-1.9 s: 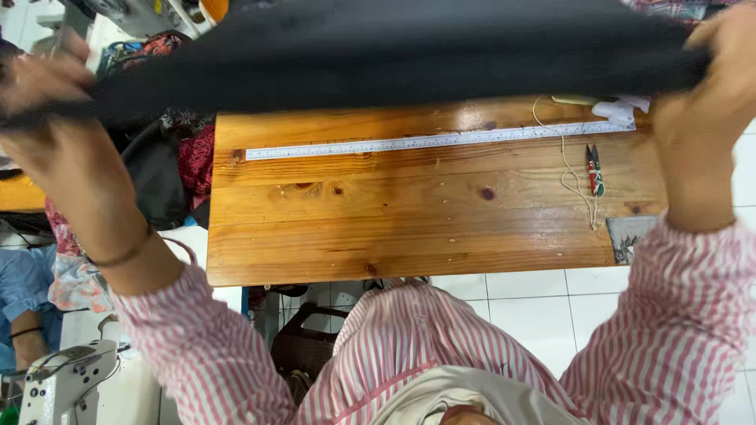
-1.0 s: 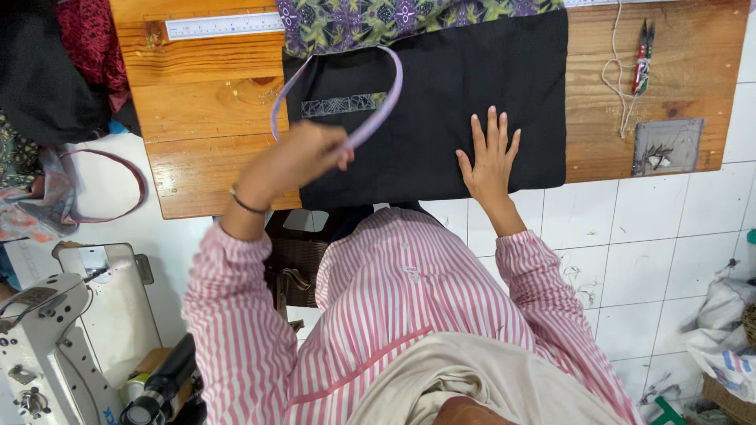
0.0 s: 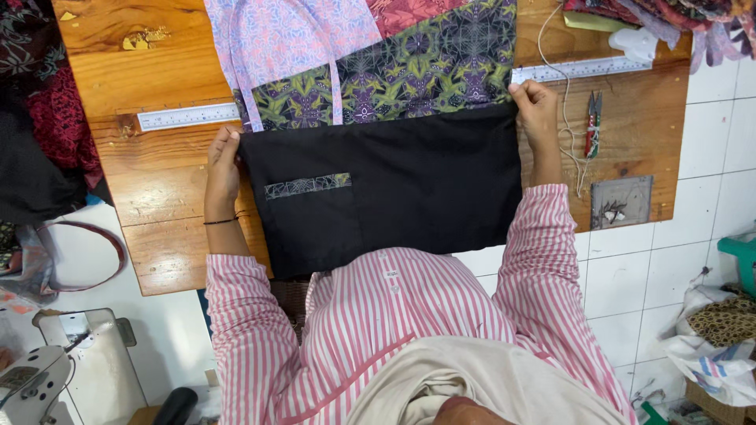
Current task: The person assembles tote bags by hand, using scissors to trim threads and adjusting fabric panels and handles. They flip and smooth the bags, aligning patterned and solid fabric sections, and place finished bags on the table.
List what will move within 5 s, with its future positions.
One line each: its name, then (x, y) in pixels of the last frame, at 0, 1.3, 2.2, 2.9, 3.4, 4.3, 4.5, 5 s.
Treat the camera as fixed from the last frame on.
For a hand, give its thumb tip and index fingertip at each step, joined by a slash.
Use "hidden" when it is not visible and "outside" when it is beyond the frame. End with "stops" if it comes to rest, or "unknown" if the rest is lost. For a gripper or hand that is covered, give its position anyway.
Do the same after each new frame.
patchwork tote bag with black lining: (378, 112) (372, 114) (379, 115) (389, 113) (386, 112) (393, 102) stops
red and green thread snips on a string: (592, 125) (592, 125) (592, 125) (596, 116) (603, 113) (343, 172) (344, 172) (330, 168)
left hand: (238, 127)/(245, 136) (237, 118)/(229, 144) (262, 158)/(252, 152) (344, 180)/(337, 183) (302, 181)/(289, 180) (343, 187)/(336, 191) (343, 185)/(336, 191) (287, 193)/(281, 196)
right hand: (514, 86)/(515, 102) (513, 98)/(515, 103) (476, 132)/(488, 106) (596, 116)/(605, 113) (613, 104)/(612, 99) (354, 176)/(371, 159) (354, 178)/(369, 160) (332, 175)/(353, 168)

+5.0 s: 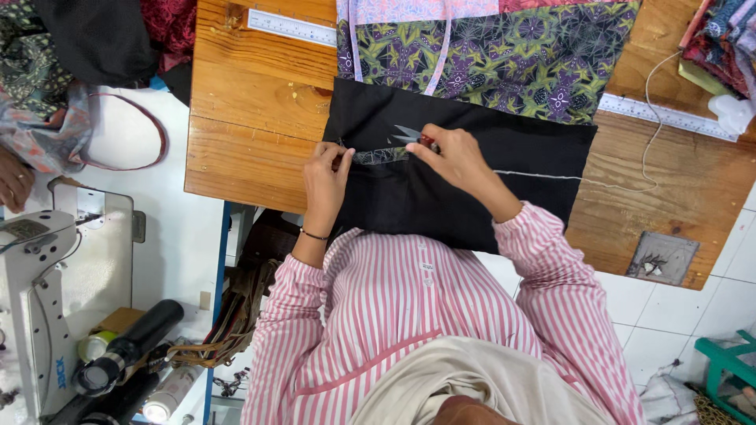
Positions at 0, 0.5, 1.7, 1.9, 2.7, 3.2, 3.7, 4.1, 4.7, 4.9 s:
patchwork tote bag with black lining: (470, 104) (475, 103) (464, 96) (462, 93) (451, 99) (459, 82) (441, 105) (375, 65) (324, 101) (329, 120)
red and green thread snips on a string: (418, 138) (370, 148) (622, 177) (668, 183) stops
left hand: (354, 151)/(348, 152) (352, 153)/(342, 149) (346, 32)/(340, 32) (360, 21)/outside outside outside (372, 167)/(375, 122) (374, 79)/(352, 37) (399, 132)/(396, 128) (388, 156)/(388, 152)
right hand: (410, 148)/(428, 148) (368, 155)/(384, 157) (677, 154)/(690, 156) (521, 77)/(528, 67) outside outside (541, 94)/(564, 56) (452, 146)/(486, 123) (294, 283)/(281, 267) (417, 135)/(417, 118)

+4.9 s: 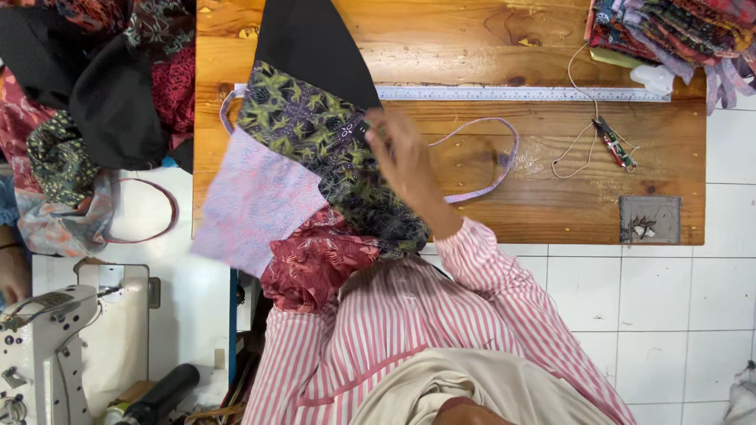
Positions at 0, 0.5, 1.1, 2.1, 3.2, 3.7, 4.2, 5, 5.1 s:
patchwork tote bag with black lining: (313, 165) (310, 190) (307, 198) (410, 116) (447, 110) (375, 146) (377, 150) (391, 156) (392, 158)
left hand: (365, 178)/(365, 176) (354, 192)/(359, 188) (339, 184)/(350, 174) (278, 149)/(297, 126) (428, 206)/(417, 192) (303, 130)/(283, 131) (359, 140)/(344, 150) (386, 149)/(389, 133) (411, 141)/(413, 123)
right hand: (375, 139)/(373, 127) (381, 132)/(385, 130) (365, 171)/(373, 170) (539, 91)/(554, 72) (453, 98)/(447, 82) (430, 183)/(417, 177) (421, 126)/(431, 125) (454, 167)/(452, 135) (456, 169)/(454, 138)

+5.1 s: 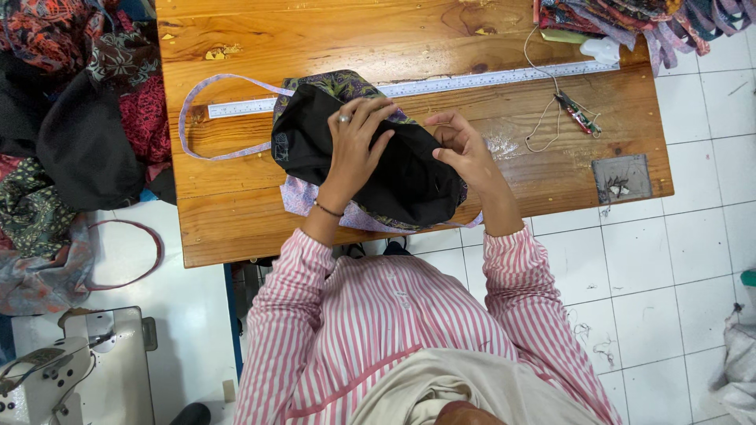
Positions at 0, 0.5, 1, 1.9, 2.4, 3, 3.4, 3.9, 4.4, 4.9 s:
patchwork tote bag with black lining: (372, 156) (379, 166) (376, 167) (369, 155) (365, 155) (364, 158) (360, 158) (375, 144) (379, 146) (415, 135)
red and green thread snips on a string: (576, 114) (576, 114) (565, 105) (419, 123) (417, 124) (551, 103) (594, 126) stops
left hand: (389, 132)/(388, 114) (397, 138)/(388, 134) (398, 141)/(396, 135) (387, 132)/(388, 127) (389, 134)/(390, 130) (288, 144)/(286, 135) (280, 182)/(284, 179) (342, 141)/(345, 140) (323, 122)/(323, 128) (267, 164)/(260, 128)
right hand: (435, 154)/(428, 124) (425, 145)/(425, 134) (557, 96)/(587, 75) (418, 131)/(430, 119) (415, 131)/(430, 124) (539, 106)/(558, 112) (437, 136)/(433, 129) (435, 121)/(435, 123) (444, 110)/(443, 116) (556, 74)/(555, 67)

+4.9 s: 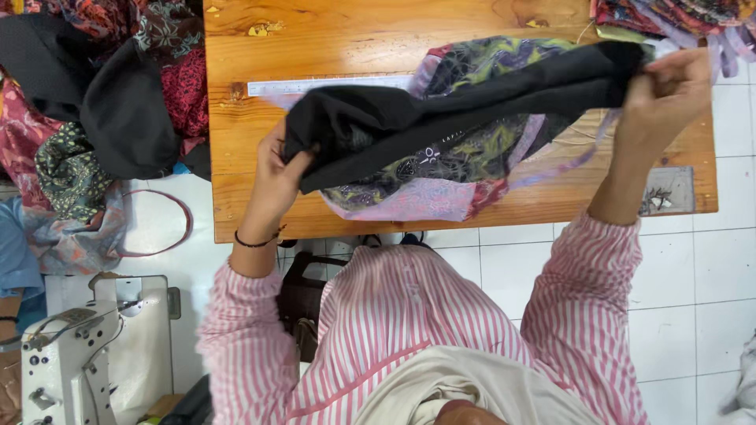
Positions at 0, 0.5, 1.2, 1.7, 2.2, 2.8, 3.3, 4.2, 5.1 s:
patchwork tote bag with black lining: (461, 130) (469, 189) (488, 354) (477, 329) (443, 316) (404, 191) (419, 207) (413, 212) (417, 192)
left hand: (306, 148)/(303, 111) (283, 107)/(267, 136) (457, 279)/(461, 273) (409, 282)/(423, 276) (300, 299)/(303, 292) (330, 221)/(322, 200) (315, 180)/(306, 171) (296, 182)/(288, 191) (326, 150)/(323, 143)
right hand: (618, 76)/(619, 68) (660, 270)/(663, 269) outside/(522, 420) (523, 406)/(518, 384) (566, 314)/(556, 307) (496, 209)/(498, 196) (545, 164)/(546, 161) (516, 159)/(529, 168) (516, 132)/(517, 128)

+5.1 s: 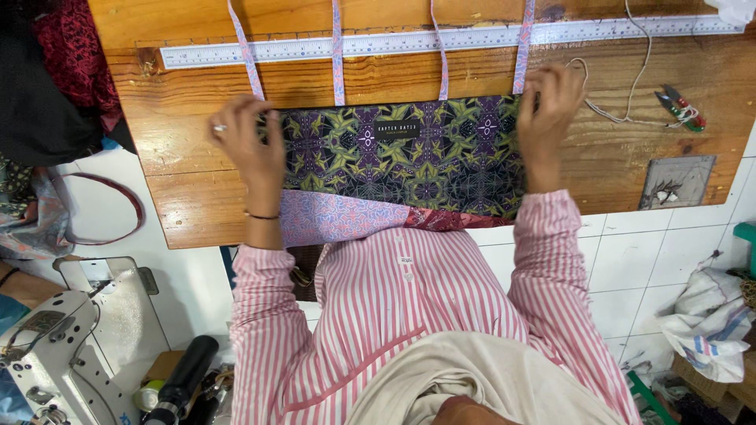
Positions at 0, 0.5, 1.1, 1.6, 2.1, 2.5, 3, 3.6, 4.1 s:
patchwork tote bag with black lining: (396, 165) (394, 172) (392, 172) (395, 168) (387, 130) (381, 98) (382, 100) (375, 81) (304, 99)
left hand: (281, 111)/(274, 104) (380, 135)/(353, 99) (383, 135)/(360, 105) (291, 143)/(259, 108) unknown
right hand: (525, 86)/(528, 79) (415, 114)/(417, 107) (414, 102)/(418, 104) (490, 141)/(522, 103) unknown

